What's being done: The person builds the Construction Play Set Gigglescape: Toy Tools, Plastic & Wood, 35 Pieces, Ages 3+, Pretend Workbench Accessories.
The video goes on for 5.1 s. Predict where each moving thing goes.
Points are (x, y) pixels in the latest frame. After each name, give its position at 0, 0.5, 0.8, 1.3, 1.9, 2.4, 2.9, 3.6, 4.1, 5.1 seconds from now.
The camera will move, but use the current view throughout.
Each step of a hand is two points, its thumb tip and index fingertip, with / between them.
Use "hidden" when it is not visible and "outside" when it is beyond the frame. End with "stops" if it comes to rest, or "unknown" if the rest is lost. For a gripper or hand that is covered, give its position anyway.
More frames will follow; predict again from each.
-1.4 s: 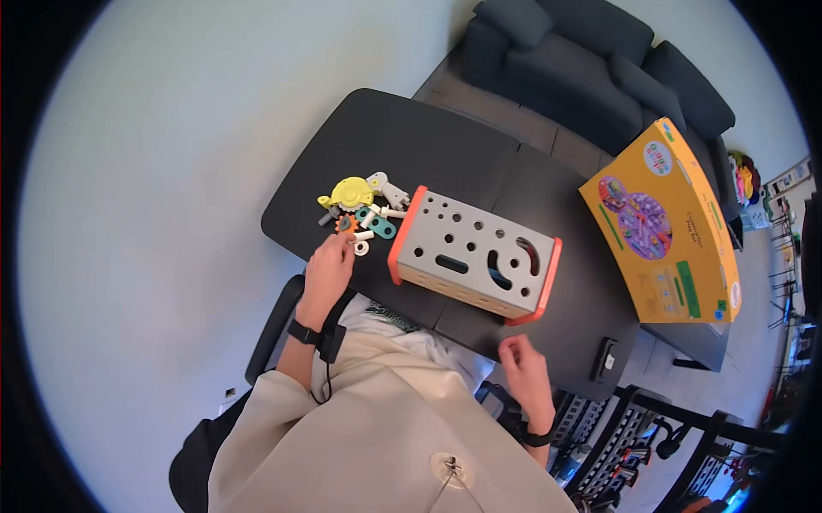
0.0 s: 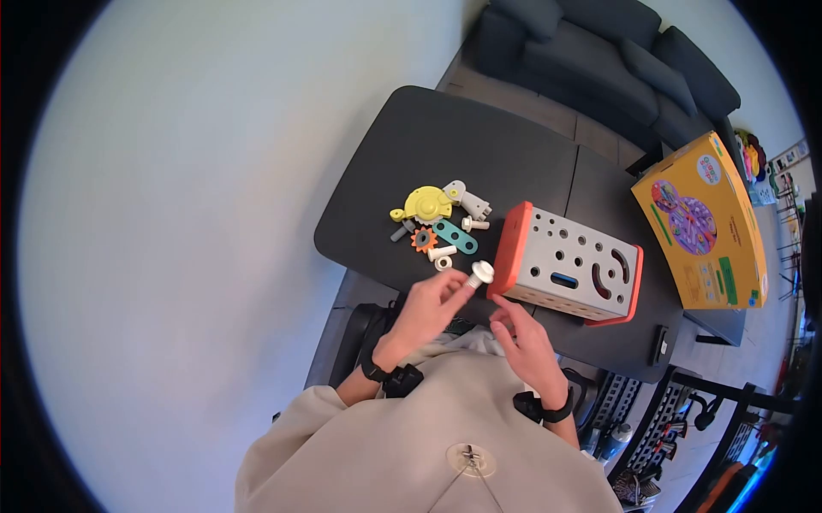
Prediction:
white toy bolt: (479, 274) (465, 301) (465, 304) (495, 224) (510, 217) (509, 229) (502, 234) stops
white toy nut: (443, 263) (443, 263) (443, 263) (443, 263) (443, 263) (443, 263) (444, 262) (447, 279) (467, 289) (511, 311)
left hand: (469, 286)/(465, 280) (461, 314)/(465, 311) (459, 305)/(459, 289) (479, 222)/(484, 215) (501, 217)/(506, 207) (506, 229)/(509, 219) (451, 266)/(455, 252) (447, 288)/(445, 278) (494, 321)/(489, 322) (502, 310)/(496, 280)
right hand: (493, 323)/(496, 300) (469, 321)/(473, 304) (473, 316)/(474, 301) (527, 317)/(527, 303) (573, 308)/(559, 296) (588, 276)/(570, 269) (545, 313)/(534, 318) (493, 336)/(486, 333) (487, 334)/(492, 318) (527, 287)/(529, 277)

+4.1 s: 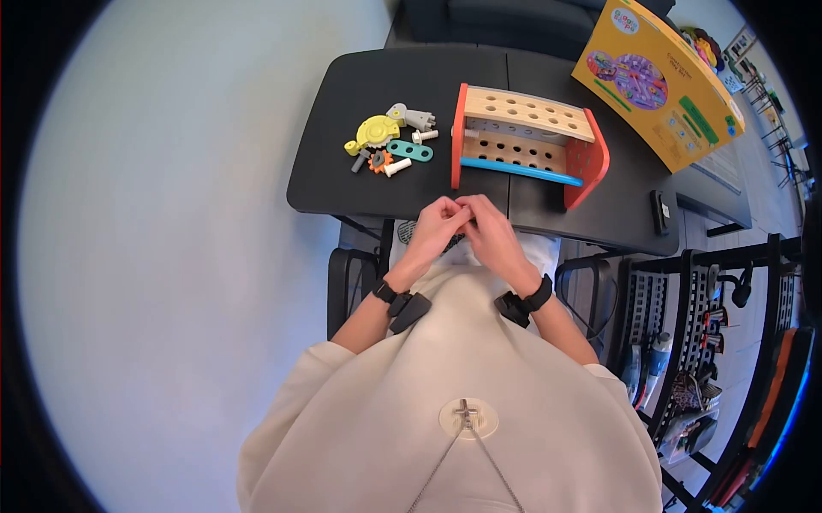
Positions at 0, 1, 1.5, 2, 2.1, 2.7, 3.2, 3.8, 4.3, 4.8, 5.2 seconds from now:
white toy bolt: (465, 133) (465, 133) (465, 133) (465, 133) (465, 133) (465, 133) (465, 133) (452, 150) stops
white toy nut: (437, 189) (483, 193) (477, 198) (473, 203) (473, 204) (494, 164) (482, 148) hidden hidden hidden hidden
left hand: (467, 205)/(465, 211) (473, 194)/(457, 167) (477, 199)/(456, 171) (474, 202)/(458, 176) (474, 202)/(458, 176) (473, 189)/(456, 158) (444, 185)/(446, 158) (447, 142)/(448, 150) (437, 144)/(438, 140) (443, 137)/(439, 159) (430, 136)/(436, 147)
right hand: (463, 215)/(461, 196) (492, 169)/(492, 163) (487, 205)/(485, 189) (478, 200)/(483, 196) (476, 200)/(477, 192) (496, 169)/(496, 159) (488, 145)/(487, 135) (477, 145)/(477, 140) (474, 153)/(471, 139) (474, 150)/(471, 142) (473, 145)/(471, 145)

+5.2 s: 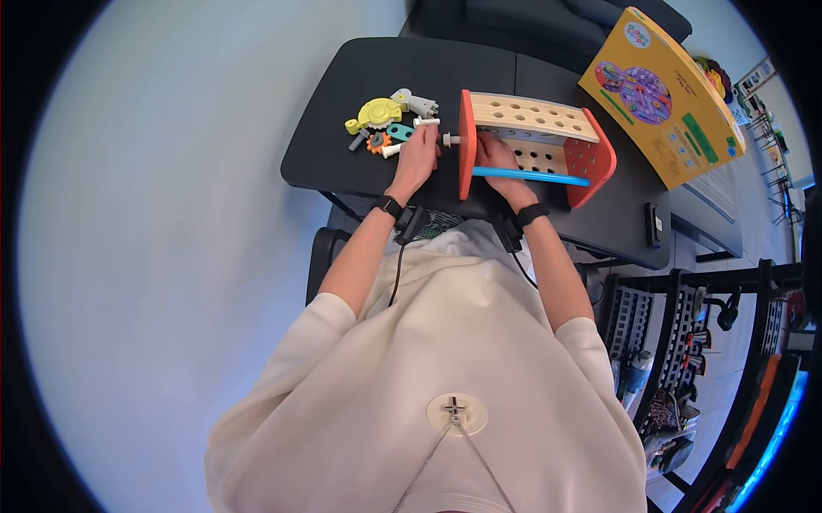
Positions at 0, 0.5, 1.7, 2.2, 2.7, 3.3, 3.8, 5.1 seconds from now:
left hand: (433, 122)/(437, 134) (440, 127)/(443, 135) (442, 129)/(442, 144) (449, 133)/(447, 143) (450, 129)/(448, 147) (449, 123)/(449, 143) (452, 130)/(451, 143) (455, 134)/(454, 143)

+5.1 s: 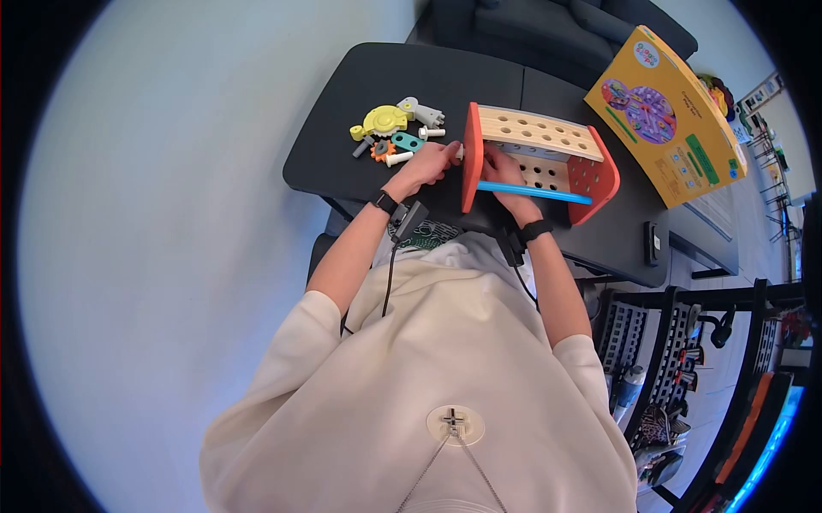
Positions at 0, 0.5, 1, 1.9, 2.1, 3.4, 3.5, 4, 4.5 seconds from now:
wooden toy toolbox with red ends and blue handle: (538, 160) (538, 161) (537, 161) (538, 160) (538, 160) (537, 140) (539, 144) (524, 144) (524, 149)
white toy bolt: (460, 151) (460, 151) (461, 151) (462, 152) (463, 151) (459, 112) stops
left hand: (459, 145)/(457, 154) (461, 145)/(459, 155) (465, 144)/(461, 151) (460, 152)/(457, 145) (460, 153)/(456, 145) (468, 136)/(474, 107) (467, 152)/(470, 109) (448, 181)/(455, 132) (365, 150)/(355, 141)
right hand: (476, 151)/(475, 145) (476, 152)/(475, 145) (475, 152)/(475, 145) (477, 151)/(474, 145) (479, 151)/(476, 145) (605, 185)/(597, 160) (601, 192)/(598, 166) (569, 207)/(573, 181) (588, 204)/(602, 180)

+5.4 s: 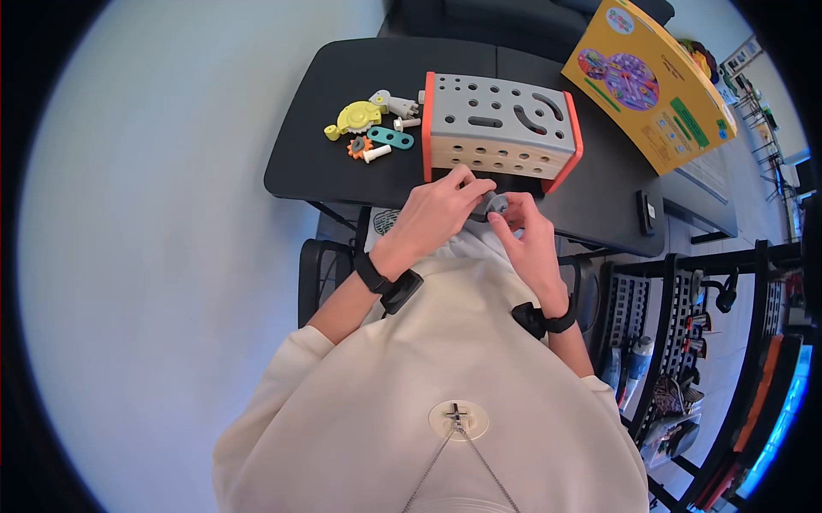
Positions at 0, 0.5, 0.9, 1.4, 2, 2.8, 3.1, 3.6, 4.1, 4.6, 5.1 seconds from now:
wooden toy toolbox with red ends and blue handle: (500, 128) (500, 128) (500, 128) (501, 129) (512, 106) (527, 116) (531, 124) (523, 126) (525, 128) (518, 127) (514, 126)
gray toy bolt: (492, 204) (526, 171) (527, 168) (527, 163) (566, 151) (550, 146) (545, 144) stops
gray toy nut: (358, 145) (358, 145) (358, 145) (358, 145) (358, 145) (358, 145) (358, 145) (357, 144) (493, 152) (514, 146) (532, 142)
left hand: (478, 198)/(490, 183) (440, 171)/(444, 144) (436, 175)/(408, 136) (438, 176)/(424, 138) (469, 143)/(480, 104) (575, 100)/(578, 74) (418, 93)/(426, 73) (364, 146)/(352, 135) (486, 161)/(490, 141) (505, 145)/(516, 134) (525, 143)/(531, 126)
right hand: (493, 213)/(501, 189) (525, 186)/(537, 168) (523, 179)/(538, 164) (528, 168)/(542, 160) (560, 149)/(570, 146) (534, 147)/(555, 135) (547, 151)/(555, 149) (541, 151)/(548, 145) (541, 152)/(550, 142) (539, 155)/(547, 141) (534, 156)/(548, 144)

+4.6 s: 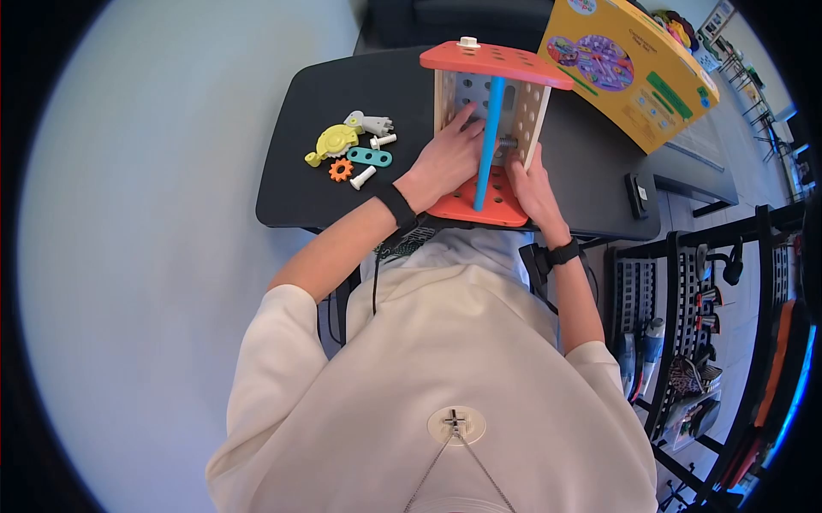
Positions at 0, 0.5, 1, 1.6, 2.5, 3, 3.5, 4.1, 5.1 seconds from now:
wooden toy toolbox with red ends and blue handle: (489, 128) (485, 128) (483, 127) (481, 128) (479, 132) (479, 130) (472, 127) stops
gray toy bolt: (509, 142) (511, 143) (530, 150) (533, 149) (535, 155) (535, 153) (532, 155) hidden (532, 138)
gray toy nut: (483, 150) (504, 142) (510, 141) (512, 142) (513, 151) (513, 149) hidden hidden hidden
left hand: (476, 149)/(486, 136) (496, 144)/(499, 126) (502, 142)/(503, 128) (505, 145)/(500, 133) (502, 150)/(508, 140) (503, 156)/(506, 139) (502, 149)/(506, 132) (492, 149)/(491, 138) (502, 141)/(507, 132)
right hand: (513, 154)/(521, 138) (508, 156)/(523, 141) (507, 162)/(531, 140) (505, 165)/(535, 139) (504, 180)/(542, 140) (504, 174)/(542, 138) (535, 159)/(535, 140) (496, 180)/(533, 132) (507, 158)/(536, 128)

